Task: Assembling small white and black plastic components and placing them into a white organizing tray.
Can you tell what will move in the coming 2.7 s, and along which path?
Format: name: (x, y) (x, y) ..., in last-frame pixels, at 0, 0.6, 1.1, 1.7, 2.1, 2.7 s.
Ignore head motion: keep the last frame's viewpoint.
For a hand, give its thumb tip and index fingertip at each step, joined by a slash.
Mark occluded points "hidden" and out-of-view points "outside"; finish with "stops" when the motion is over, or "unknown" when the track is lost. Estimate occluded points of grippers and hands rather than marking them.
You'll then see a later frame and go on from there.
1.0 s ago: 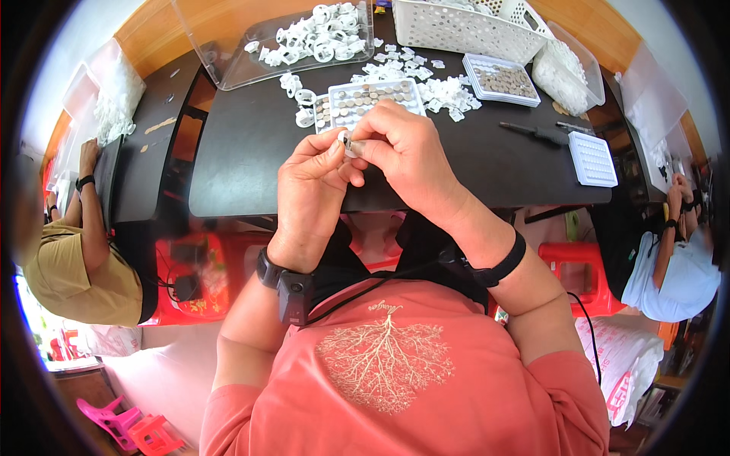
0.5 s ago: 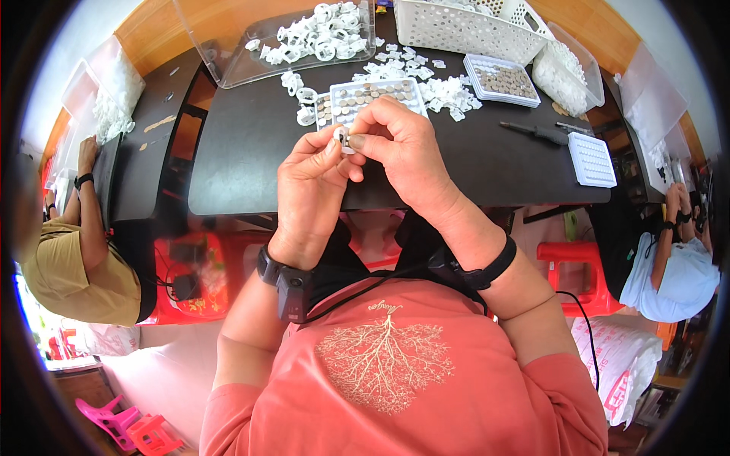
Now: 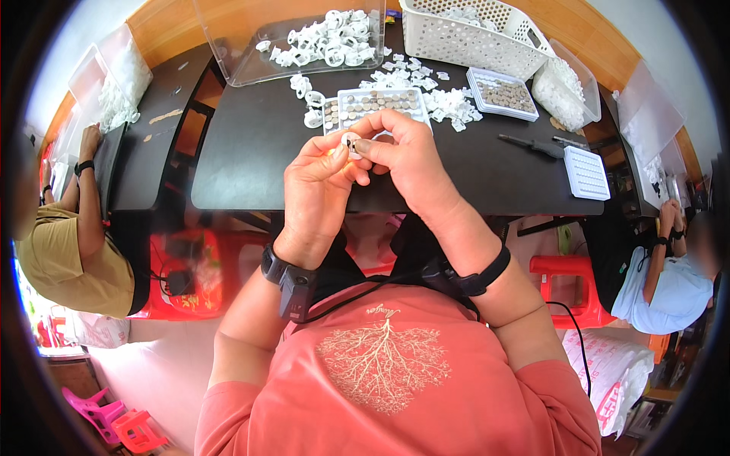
small white plastic LED ring: (351, 145) (353, 147) (356, 149) (357, 153) stops
left hand: (338, 143)/(345, 135) (341, 149)/(349, 133) (345, 151)/(354, 130) (363, 164)/(361, 138) (373, 167)/(365, 144) (367, 165)/(362, 140)
right hand: (356, 140)/(362, 142) (361, 140)/(359, 141) (364, 145)/(369, 146) (375, 150)/(377, 150) (376, 154)/(377, 152) (379, 166)/(376, 152)

